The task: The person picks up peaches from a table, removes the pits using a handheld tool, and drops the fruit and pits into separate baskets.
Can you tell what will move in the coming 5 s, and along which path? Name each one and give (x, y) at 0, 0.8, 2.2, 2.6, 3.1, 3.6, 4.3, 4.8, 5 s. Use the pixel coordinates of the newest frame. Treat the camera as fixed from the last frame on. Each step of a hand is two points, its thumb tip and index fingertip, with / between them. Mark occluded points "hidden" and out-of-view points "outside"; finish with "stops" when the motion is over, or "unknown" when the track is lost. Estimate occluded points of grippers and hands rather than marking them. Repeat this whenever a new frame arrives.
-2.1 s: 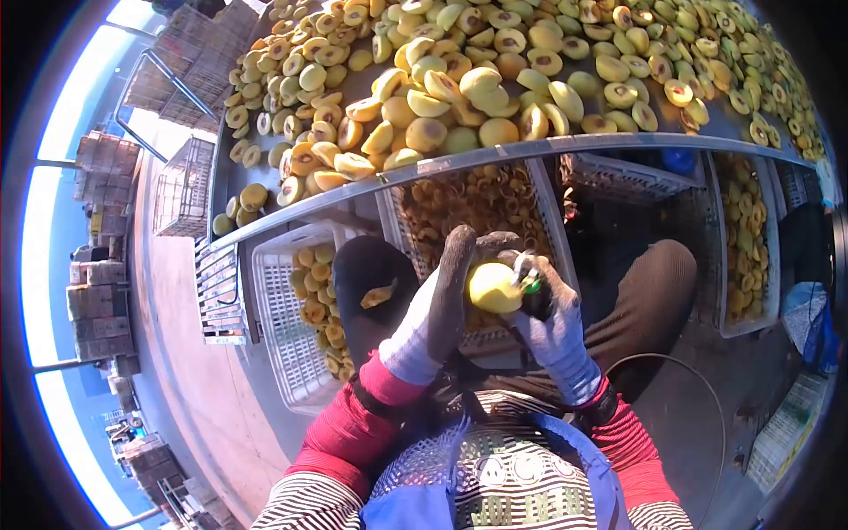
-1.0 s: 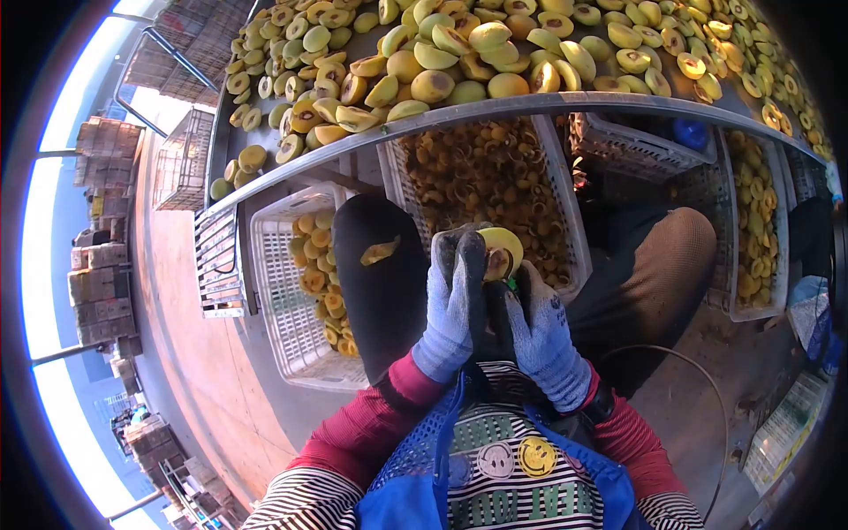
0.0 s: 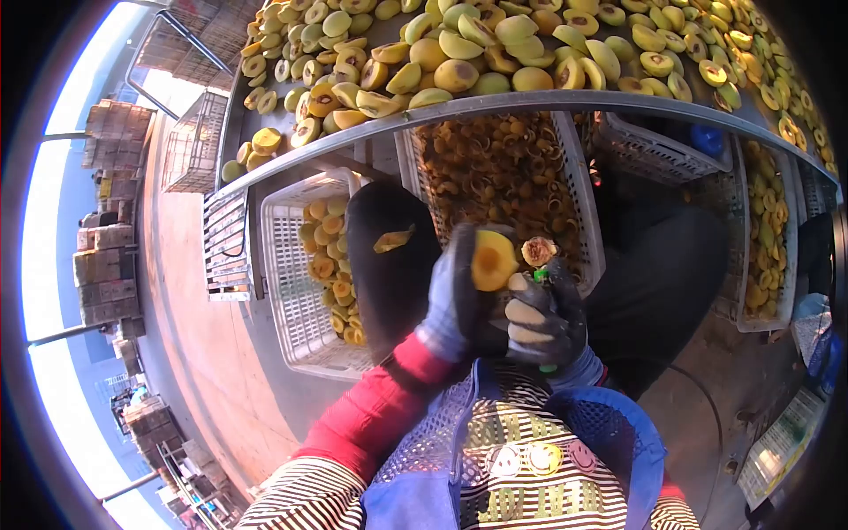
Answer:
green-handled metal loop pitting tool: (541, 273) (525, 235) (551, 215) (528, 281) (530, 267) (532, 273) (541, 271) stops
yellow-green peach half: (429, 98) hidden (518, 214) (522, 235) (520, 239) (524, 245) (535, 245) stops
left hand: (502, 268)/(485, 229) (450, 96)/(431, 68) (514, 217)/(504, 200) (517, 234)/(521, 216) (493, 218)/(513, 209) (515, 219)/(526, 225) (530, 224)/(535, 216) (539, 224)/(545, 225) (541, 228)/(541, 216)
right hand: (558, 270)/(533, 292) (538, 240)/(512, 246) (526, 239)/(539, 219) (513, 279)/(525, 265) (526, 289)/(535, 268) (530, 298)/(538, 268) (521, 311)/(539, 275) (533, 305)/(538, 277) (538, 303)/(549, 268)

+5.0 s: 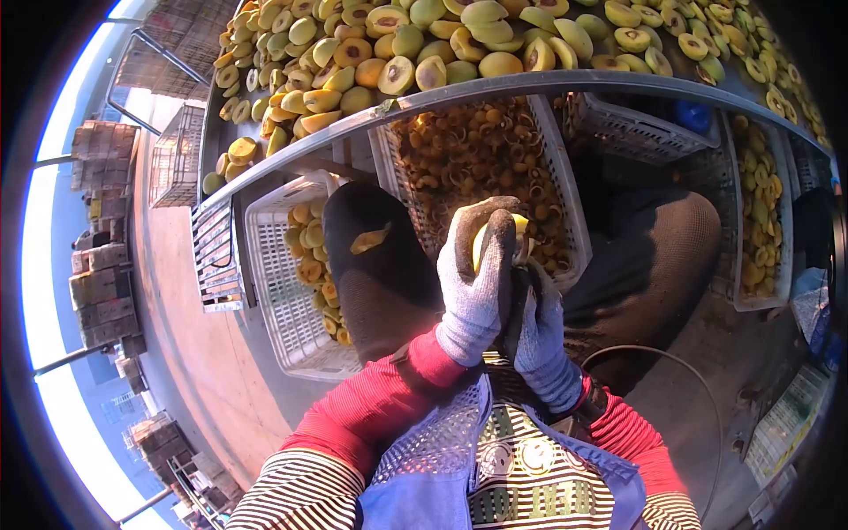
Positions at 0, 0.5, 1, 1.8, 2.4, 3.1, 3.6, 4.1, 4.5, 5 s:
green-handled metal loop pitting tool: (521, 264) (508, 265) (494, 267) (519, 210) (444, 327) (543, 226) (587, 177) (538, 212) (510, 263) (520, 272)
yellow-green peach half: (505, 237) (501, 239) (317, 244) hidden hidden hidden hidden hidden hidden hidden
orange-yellow peach half: (319, 121) (319, 121) (319, 121) (342, 107) hidden hidden (533, 181) (491, 230) (497, 236) (514, 244)
left hand: (507, 219)/(508, 206) (520, 228)/(526, 214) (302, 228)/(316, 215) (327, 119)/(317, 104) (506, 215)/(490, 196) (513, 229)/(478, 205) (530, 207)/(525, 139) (480, 195)/(500, 196) (474, 208)/(493, 203) (509, 220)/(517, 211)
right hand: (514, 297)/(524, 260) (518, 284)/(498, 314) (510, 257)/(498, 297) (520, 215)/(493, 241) (481, 337)/(486, 300) (519, 369)/(512, 318) (577, 195)/(565, 196) (512, 237)/(528, 224) (500, 288)/(517, 258) (509, 308)/(518, 273)

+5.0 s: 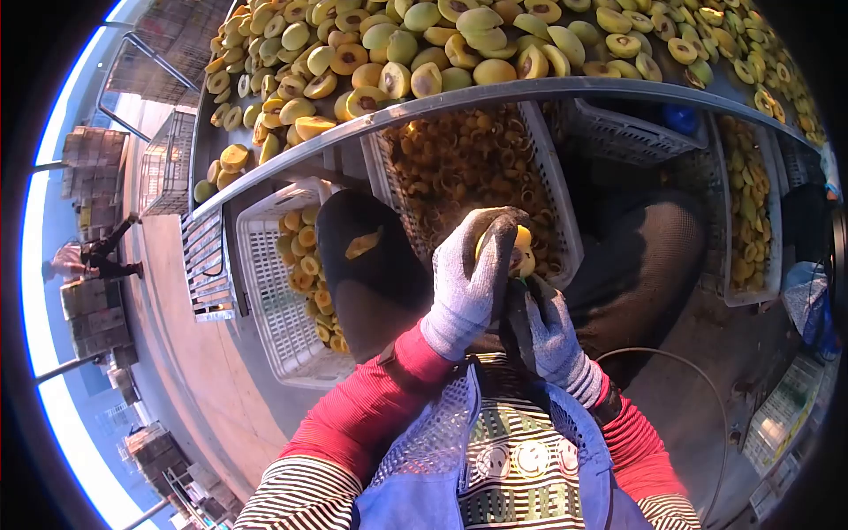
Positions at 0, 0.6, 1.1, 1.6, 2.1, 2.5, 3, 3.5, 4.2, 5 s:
green-handled metal loop pitting tool: (518, 276) (517, 266) (505, 240) (475, 224) (503, 242) (508, 252) (525, 253) (495, 244) (485, 226) hidden
orange-yellow peach half: (511, 249) (358, 229) hidden hidden hidden hidden hidden hidden hidden hidden
yellow peach half: (367, 102) (367, 102) (406, 129) (472, 181) (487, 214) (510, 236) (428, 236) hidden hidden hidden
orange-yellow peach half: (314, 127) (314, 127) (314, 127) (314, 127) (314, 127) (314, 127) (314, 127) (317, 109) (457, 199) (484, 229)
left hand: (509, 226)/(515, 217) (323, 208)/(349, 194) (383, 99)/(354, 88) (457, 157)/(455, 158) (476, 198)/(485, 183) (502, 205)/(518, 204) (385, 216)/(418, 207) (343, 110)/(315, 105) (448, 177)/(456, 158) (495, 214)/(494, 206)
right hand: (509, 311)/(516, 277) (534, 258)/(527, 299) (518, 241)/(491, 272) (472, 240)/(471, 226) (501, 272)/(509, 246) (502, 294)/(496, 280) (539, 245)/(536, 291) (512, 234)/(489, 275) (474, 235)/(476, 235) (507, 251)/(482, 287)

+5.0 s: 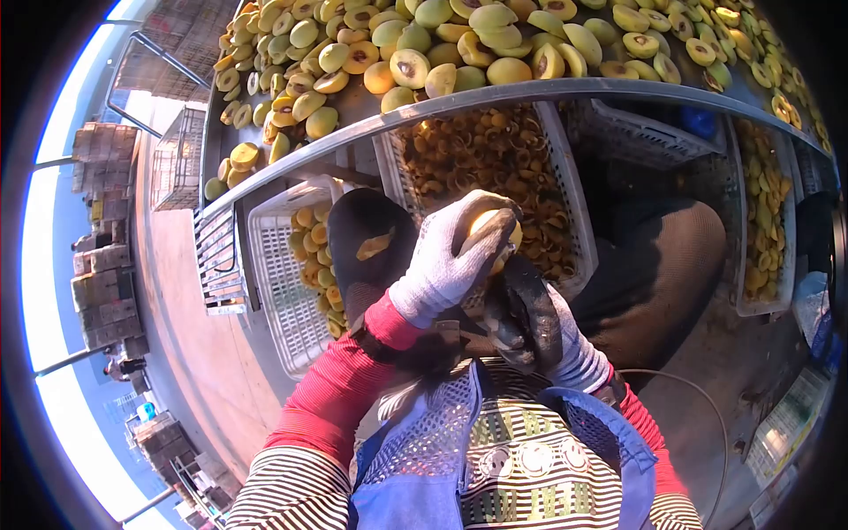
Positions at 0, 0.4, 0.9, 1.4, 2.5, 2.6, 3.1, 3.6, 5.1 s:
green-handled metal loop pitting tool: hidden hidden (512, 275) (527, 254) (531, 295) (531, 295) (529, 297) (527, 300) (573, 247)
orange-yellow peach half: (496, 237) (491, 239) (509, 264) (519, 243) (530, 270) (534, 269) (540, 266) (530, 269) (463, 259)
left hand: (507, 223)/(506, 214) (507, 237)/(504, 217) (513, 248)/(518, 233) (507, 221)/(517, 205) (532, 240)/(529, 246) (535, 242)/(534, 244) (538, 255)/(544, 242) (518, 234)/(531, 244) (431, 231)/(463, 221)
right hand: (518, 263)/(492, 298) (518, 269)/(497, 312) (520, 285)/(504, 303) (541, 266)/(515, 300) (518, 306)/(507, 302) (524, 305)/(510, 309) (545, 291)/(532, 332) (544, 286)/(528, 329) (542, 267)/(545, 255)

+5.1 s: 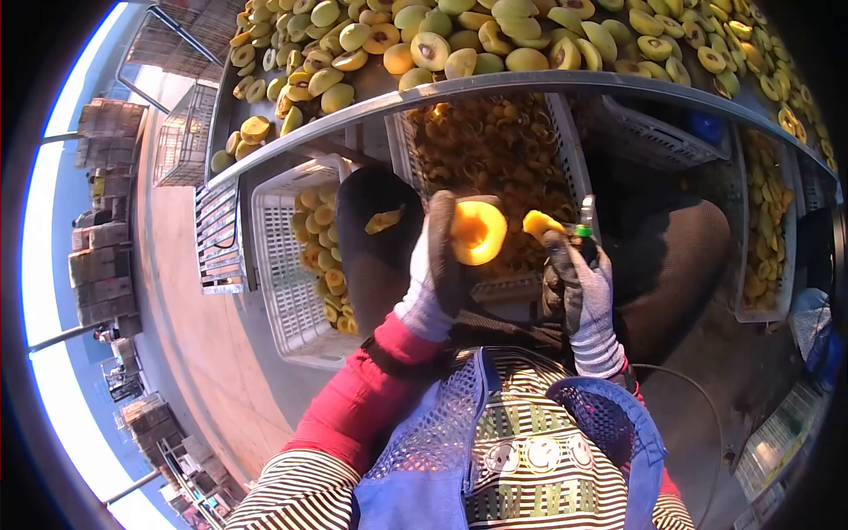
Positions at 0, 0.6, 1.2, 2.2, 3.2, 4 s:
green-handled metal loop pitting tool: (583, 229) (541, 225) (541, 197) (587, 213) (556, 253) (556, 293)
yellow peach half: (429, 50) (429, 48) (523, 164) (526, 208) (560, 239) (560, 248)
left hand: (446, 200)/(476, 196) (435, 63)/(409, 33) (519, 144)/(523, 141) (517, 170)/(531, 193) (549, 219)/(546, 214) (538, 216)/(563, 231)
right hand: (553, 247)/(554, 237) (535, 243)/(525, 236) (527, 222)/(548, 195) (558, 229)/(574, 216) (548, 290)/(525, 291) (559, 274)/(545, 313)

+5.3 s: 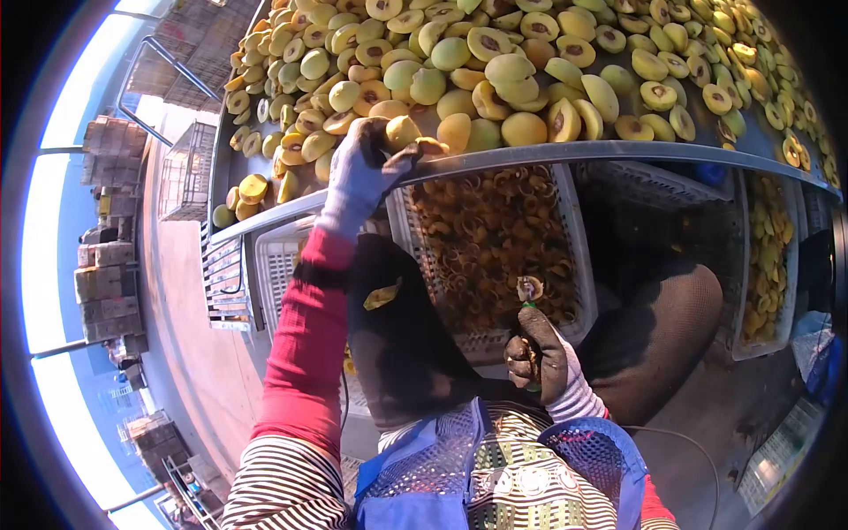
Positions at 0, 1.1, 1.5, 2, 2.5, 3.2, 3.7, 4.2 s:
green-handled metal loop pitting tool: (529, 303) (542, 323) (535, 346) (542, 349) (538, 343) (531, 371) (572, 352) (509, 327)
yellow peach half: (424, 147) (509, 302) (529, 318) (538, 326) (539, 331) (542, 329) (508, 332) hidden
left hand: (416, 159)/(390, 129) (504, 296)/(513, 285) (514, 310)/(518, 304) (519, 320)/(524, 313) (544, 310)/(554, 303) (540, 319)/(546, 314) (494, 305)/(523, 308) (393, 160)/(358, 142)
right hand: (531, 313)/(510, 321) (522, 337)/(539, 327) (524, 363)/(538, 344) (523, 377)/(534, 359) (551, 358)/(519, 370) (547, 356)/(540, 403) (570, 342)/(564, 381) (512, 338)/(496, 340)

